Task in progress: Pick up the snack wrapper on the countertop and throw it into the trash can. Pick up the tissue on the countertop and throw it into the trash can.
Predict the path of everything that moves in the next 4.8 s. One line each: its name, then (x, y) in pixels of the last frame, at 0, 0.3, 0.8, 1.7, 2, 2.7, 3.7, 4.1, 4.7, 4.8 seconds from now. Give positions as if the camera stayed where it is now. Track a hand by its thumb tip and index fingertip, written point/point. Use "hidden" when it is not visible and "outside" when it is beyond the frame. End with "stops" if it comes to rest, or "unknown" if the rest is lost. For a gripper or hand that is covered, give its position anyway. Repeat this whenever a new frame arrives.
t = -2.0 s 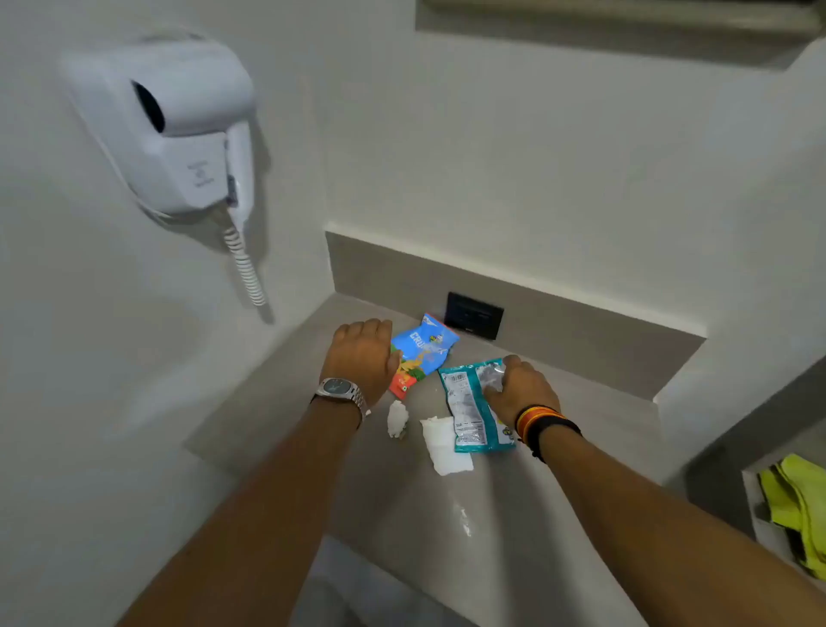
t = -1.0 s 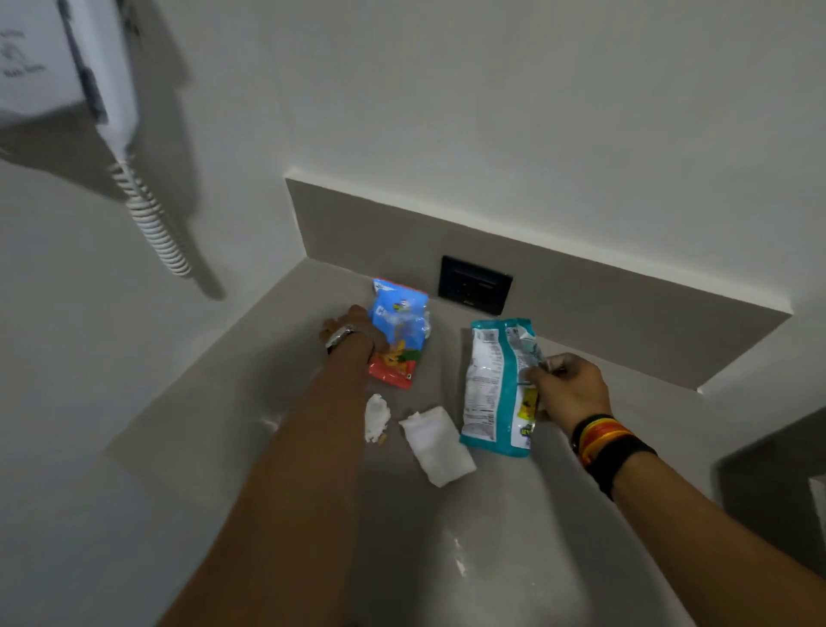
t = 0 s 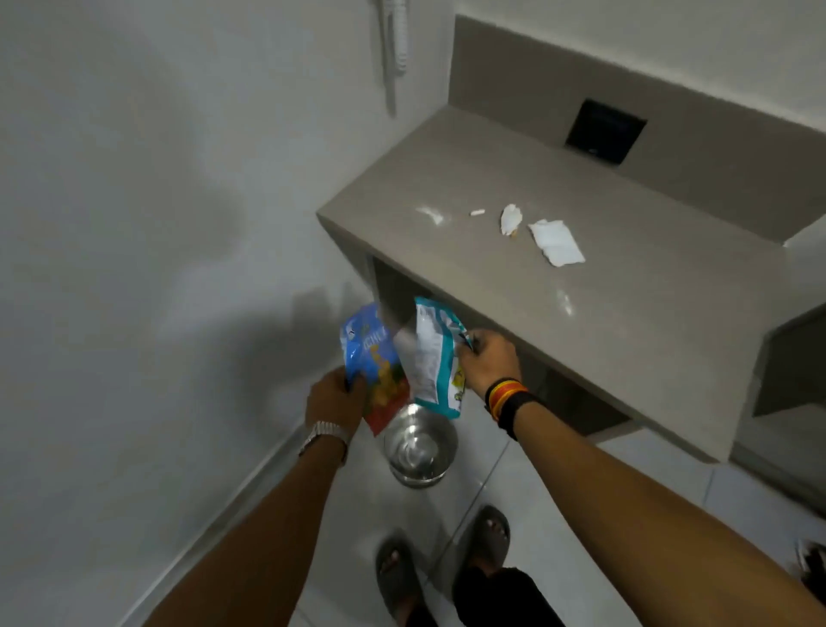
blue and red snack wrapper: (374, 366) (400, 435) (416, 472) (410, 460) stops
teal and white snack wrapper: (438, 357) (435, 410) (433, 425) (432, 444) stops
small crumpled white tissue: (511, 219) (511, 219) (511, 219) (511, 219) (511, 219) (512, 224) (413, 416) (416, 428) hidden hidden
flat white tissue: (556, 242) (556, 242) (556, 242) (556, 242) (556, 242) (539, 241) (442, 416) (438, 427) (410, 440) (410, 440)
left hand: (366, 375)/(363, 386) (395, 435)/(390, 437) (403, 448)/(400, 457) (429, 377)/(422, 337) (474, 274)/(482, 233) (494, 232)/(506, 229) (413, 420)/(411, 426) (408, 441)/(408, 444) (385, 343)/(394, 327) (396, 293)/(405, 281)
right hand: (461, 346)/(458, 351) (456, 402)/(456, 400) (446, 436)/(448, 428) (455, 393)/(447, 339) (536, 289)/(540, 238) (565, 234)/(557, 231) (459, 408)/(450, 408) (436, 446)/(440, 436) (454, 369)/(463, 350) (475, 327)/(484, 310)

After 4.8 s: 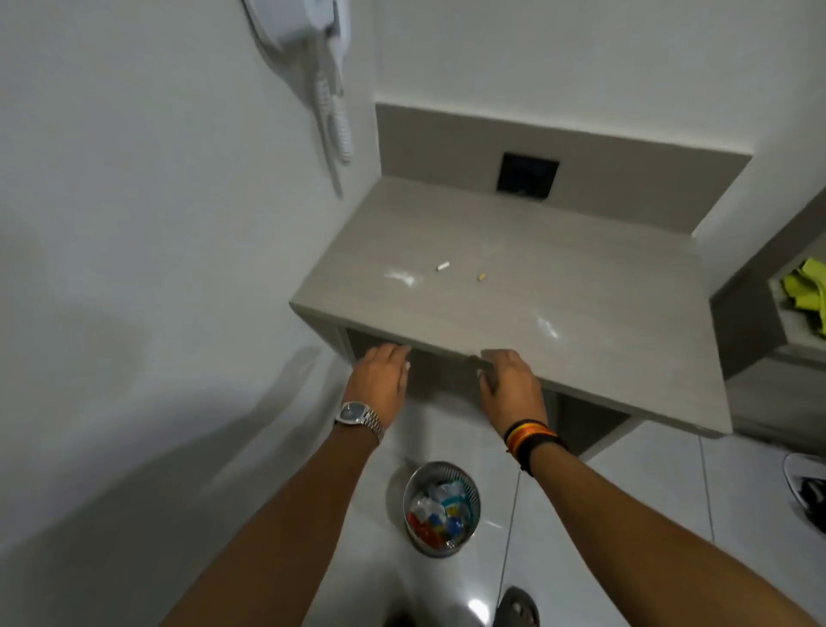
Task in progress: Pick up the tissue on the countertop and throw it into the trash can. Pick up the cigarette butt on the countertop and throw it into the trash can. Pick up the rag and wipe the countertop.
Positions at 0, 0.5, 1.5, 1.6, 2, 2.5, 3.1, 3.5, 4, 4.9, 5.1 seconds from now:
white cigarette butt: (443, 266) (444, 265) (420, 413) (421, 441) (430, 495) hidden hidden hidden hidden hidden hidden
small tan cigarette butt: (480, 275) (477, 310) (467, 400) (468, 428) hidden hidden hidden hidden hidden hidden hidden
yellow rag: (807, 291) (807, 291) (807, 291) (807, 291) (807, 291) (807, 291) (807, 291) (807, 291) outside (678, 306) (622, 324)
left hand: (400, 363)/(403, 348) (441, 255)/(437, 252) (425, 413)/(429, 415) (426, 435)/(431, 436) (434, 492)/(430, 495) (442, 495)/(440, 457) (580, 306)/(582, 264) (717, 278)/(719, 250) (782, 301)/(816, 281) (653, 280)/(667, 258) (575, 317)/(588, 298)
right hand: (485, 375)/(487, 356) (496, 276)/(487, 276) (459, 402)/(452, 402) (461, 426)/(453, 424) (457, 495)/(457, 495) (457, 500)/(469, 454) (607, 313)/(632, 266) (795, 288)/(819, 263) outside (750, 297)/(739, 289) (646, 353)/(644, 345)

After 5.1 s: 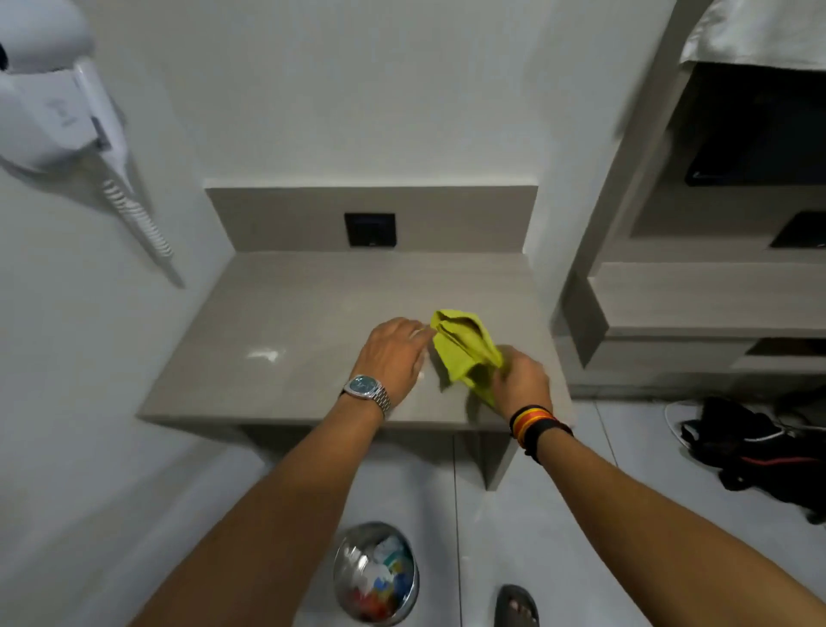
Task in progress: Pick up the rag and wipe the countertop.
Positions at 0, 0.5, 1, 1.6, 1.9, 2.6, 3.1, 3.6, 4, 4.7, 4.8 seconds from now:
yellow rag: (467, 352) (468, 363) (419, 370) (403, 352) (400, 346) (407, 367) (416, 366) (372, 306) (256, 355) (229, 366) (225, 391)
round metal trash can: (376, 573) (376, 573) (376, 573) (376, 573) (374, 571) (352, 526) (325, 473) (316, 465) (283, 467) (254, 460) (250, 460)
left hand: (416, 361)/(425, 340) (352, 495)/(362, 477) (355, 523)/(360, 498) (362, 600)/(330, 615) (367, 599)/(371, 611) (339, 556)/(341, 579) (303, 504)/(311, 520) (284, 504)/(293, 496) (254, 511)/(265, 504) (228, 502)/(239, 499) (224, 500)/(238, 505)
right hand: (483, 378)/(483, 369) (444, 382)/(457, 352) (388, 382)/(416, 360) (369, 375)/(393, 346) (371, 371)/(395, 348) (382, 375)/(407, 349) (387, 369)/(415, 346) (340, 303)/(358, 296) (227, 346)/(237, 333) (201, 359)/(201, 344) (197, 386)/(194, 371)

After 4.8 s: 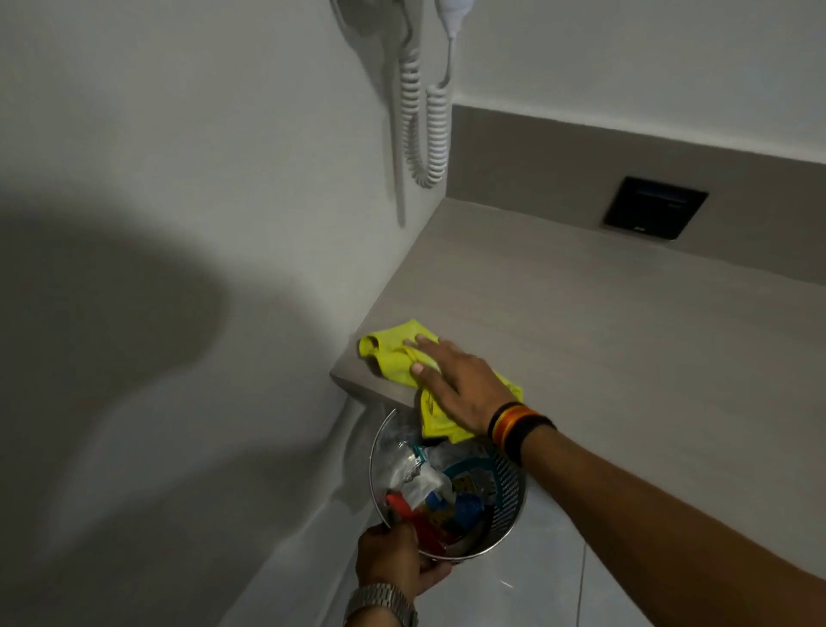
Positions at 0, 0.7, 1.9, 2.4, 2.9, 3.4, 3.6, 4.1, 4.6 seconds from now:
yellow rag: (427, 376) outside (480, 577) (507, 622) outside outside outside outside outside
round metal trash can: (447, 481) (491, 595) (460, 569) (487, 604) outside outside outside hidden hidden
left hand: (411, 524)/(424, 534) outside (440, 622)/(440, 623) outside outside outside/(529, 623) (658, 584)/(639, 580) outside outside
right hand: (419, 369)/(410, 344) (544, 621)/(521, 556) (503, 586)/(473, 532) (515, 611)/(509, 584) outside outside outside outside outside

